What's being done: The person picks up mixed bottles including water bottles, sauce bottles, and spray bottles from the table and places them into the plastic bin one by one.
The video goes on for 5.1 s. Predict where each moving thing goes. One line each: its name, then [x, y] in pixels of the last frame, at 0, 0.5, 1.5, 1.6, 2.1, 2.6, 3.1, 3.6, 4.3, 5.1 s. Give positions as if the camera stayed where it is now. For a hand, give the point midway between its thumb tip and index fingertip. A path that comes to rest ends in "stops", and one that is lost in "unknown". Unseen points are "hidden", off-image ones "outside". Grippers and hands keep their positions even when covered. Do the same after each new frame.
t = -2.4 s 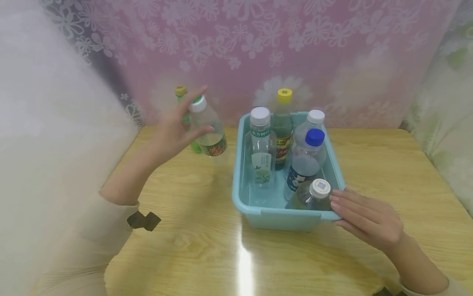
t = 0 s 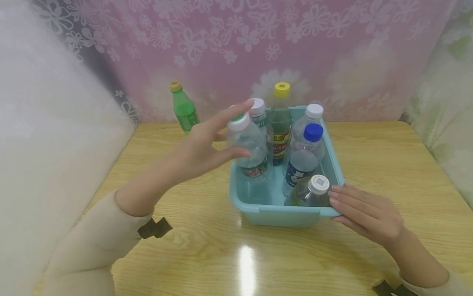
clear water bottle with white and green cap: [250, 151] [258, 165] [257, 173] stops
left hand: [254, 131] [272, 148] [269, 155] [268, 153] [249, 143] [228, 128] [207, 113] [187, 103] [183, 92] [194, 91]

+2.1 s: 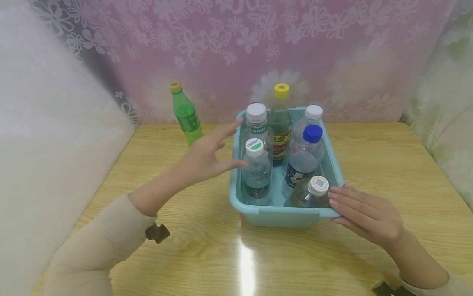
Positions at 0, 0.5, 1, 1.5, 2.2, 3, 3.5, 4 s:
green Sprite bottle with yellow cap: [188, 118] [188, 118] [188, 118] [188, 118] [188, 118] [191, 119] [194, 126] [198, 135]
left hand: [248, 144] [227, 129] [206, 114] [187, 104] [183, 93] [194, 92] [195, 98] [199, 110]

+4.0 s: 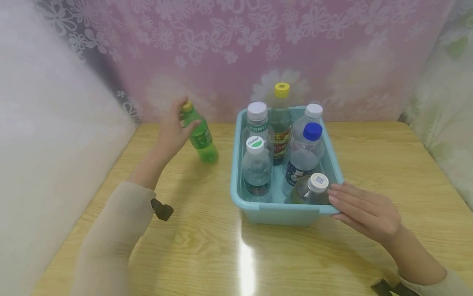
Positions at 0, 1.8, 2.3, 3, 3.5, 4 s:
green Sprite bottle with yellow cap: [200, 132] hidden hidden [273, 176] [280, 180] [281, 186]

